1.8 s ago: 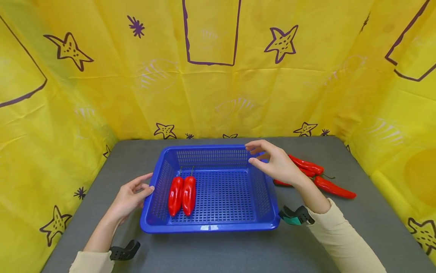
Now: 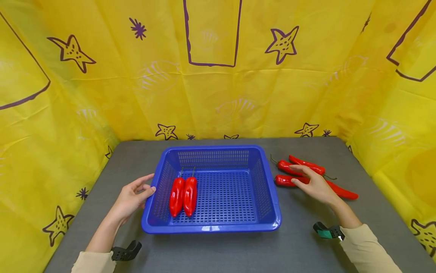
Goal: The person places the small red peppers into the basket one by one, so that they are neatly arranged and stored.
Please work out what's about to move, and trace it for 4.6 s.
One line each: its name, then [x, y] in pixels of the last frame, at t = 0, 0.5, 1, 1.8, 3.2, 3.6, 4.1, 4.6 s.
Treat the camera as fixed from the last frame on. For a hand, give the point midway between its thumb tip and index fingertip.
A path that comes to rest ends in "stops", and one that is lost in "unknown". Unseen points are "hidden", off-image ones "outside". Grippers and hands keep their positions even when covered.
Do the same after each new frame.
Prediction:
small red pepper: [291, 181] [291, 182] [291, 180] [288, 180] [292, 171] [293, 162] [290, 156] [281, 151]
right hand: [289, 174] [289, 177] [288, 179] [285, 179] [287, 170] [289, 162] [286, 154] [276, 149]

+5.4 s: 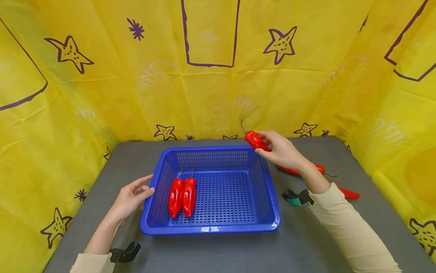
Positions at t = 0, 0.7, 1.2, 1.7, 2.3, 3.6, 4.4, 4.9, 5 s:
small red pepper: [260, 145] [242, 151] [232, 158] [221, 166] [214, 176] [210, 189] stops
right hand: [254, 142] [234, 143] [223, 150] [213, 157] [204, 168] [201, 184] stops

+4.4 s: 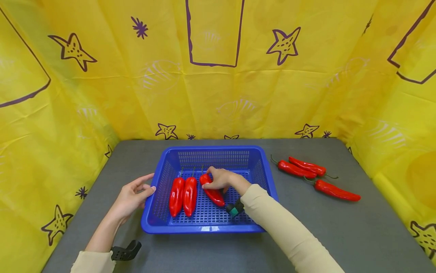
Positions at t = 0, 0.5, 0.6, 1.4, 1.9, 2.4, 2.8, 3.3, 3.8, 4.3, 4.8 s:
small red pepper: [211, 190] [210, 191] [210, 192] [203, 194] stops
right hand: [201, 182] [203, 182] [203, 182] [201, 186] [200, 186] [201, 183] [205, 179] [213, 173] [223, 166] [247, 159] [269, 153]

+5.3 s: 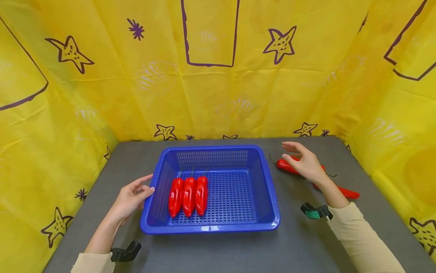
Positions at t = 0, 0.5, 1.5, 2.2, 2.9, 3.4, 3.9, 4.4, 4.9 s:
small red pepper: [291, 168] [291, 168] [293, 166] [293, 166] [291, 161] [290, 156] [289, 152] [284, 147] [275, 143]
right hand: [282, 150] [290, 155] [291, 162] [289, 164] [286, 160] [286, 155] [286, 149] [281, 144] [272, 140]

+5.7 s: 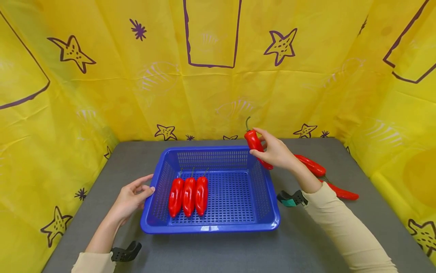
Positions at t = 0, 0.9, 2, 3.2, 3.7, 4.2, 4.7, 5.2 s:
small red pepper: [257, 149] [238, 159] [223, 177] [220, 190] [219, 191] [218, 192] [217, 193] [214, 195]
right hand: [250, 140] [230, 150] [215, 169] [211, 183] stops

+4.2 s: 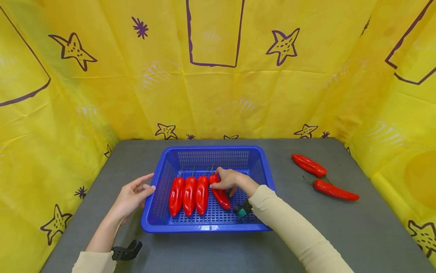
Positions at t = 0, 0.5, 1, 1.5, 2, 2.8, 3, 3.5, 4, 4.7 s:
right hand: [210, 182] [212, 182] [212, 184] [212, 185] [214, 179] [221, 167] [224, 163] [240, 155] [260, 152] [295, 158]

